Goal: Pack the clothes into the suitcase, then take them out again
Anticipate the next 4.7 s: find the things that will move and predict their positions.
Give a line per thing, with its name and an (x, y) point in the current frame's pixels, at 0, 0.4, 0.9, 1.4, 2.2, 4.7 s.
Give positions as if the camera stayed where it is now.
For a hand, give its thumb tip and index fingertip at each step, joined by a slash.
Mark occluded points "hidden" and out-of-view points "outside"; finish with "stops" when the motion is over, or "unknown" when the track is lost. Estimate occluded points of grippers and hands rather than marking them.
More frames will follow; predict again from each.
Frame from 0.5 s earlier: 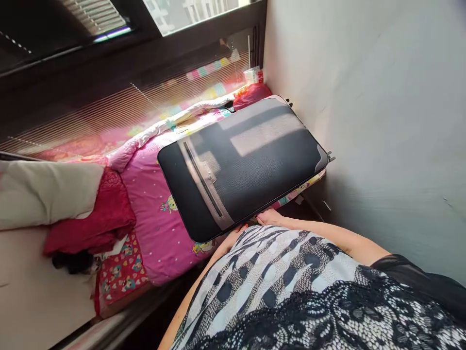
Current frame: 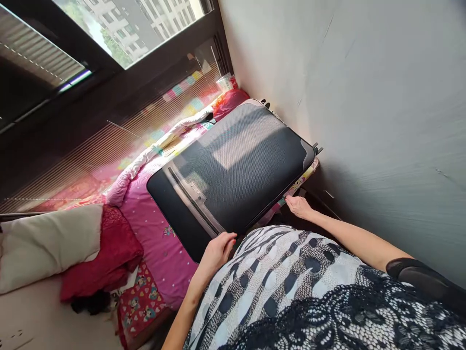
black suitcase with grey trim: (233, 173) (232, 175) (234, 172) (236, 173) (241, 171) (246, 165)
left hand: (233, 227)/(238, 224) (243, 215)/(236, 199) (243, 217)/(237, 201) (243, 218)/(238, 201) (244, 219)/(239, 202) (233, 188)/(222, 175)

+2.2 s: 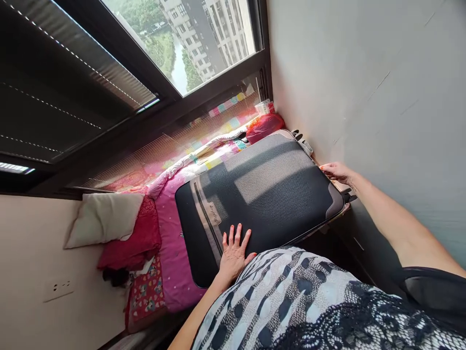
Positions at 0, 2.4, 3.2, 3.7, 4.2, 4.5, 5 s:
black suitcase with grey trim: (258, 199) (266, 194) (256, 193) (245, 199) (239, 205) (240, 204) (238, 207)
left hand: (251, 251)/(250, 231) (247, 215)/(240, 198) (242, 252)/(235, 240) (261, 254)/(261, 255) (258, 256)/(260, 265) (254, 260)/(259, 260) (247, 260)/(248, 264)

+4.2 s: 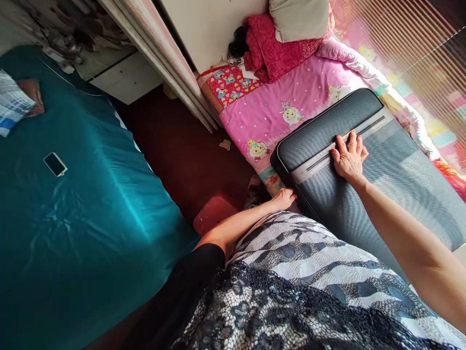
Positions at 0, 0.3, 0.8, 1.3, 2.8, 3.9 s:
left hand: (294, 197)/(291, 201) (291, 194)/(292, 199) (296, 190)/(292, 191) (293, 194)/(293, 198) (337, 98)/(337, 105) (378, 99)/(380, 105)
right hand: (332, 150)/(336, 138) (332, 150)/(337, 137) (335, 149)/(337, 137) (333, 150)/(339, 138) (329, 156)/(328, 147) (325, 157)/(327, 147)

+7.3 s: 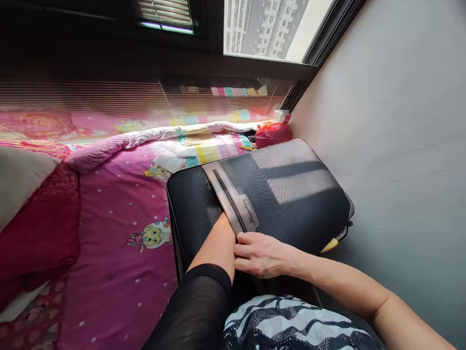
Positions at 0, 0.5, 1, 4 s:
black suitcase with grey trim: (261, 206) (283, 222) (285, 217) (271, 186)
right hand: (234, 270)/(244, 268) (243, 255)/(240, 260) (245, 248)/(244, 256) (304, 129)/(305, 130)

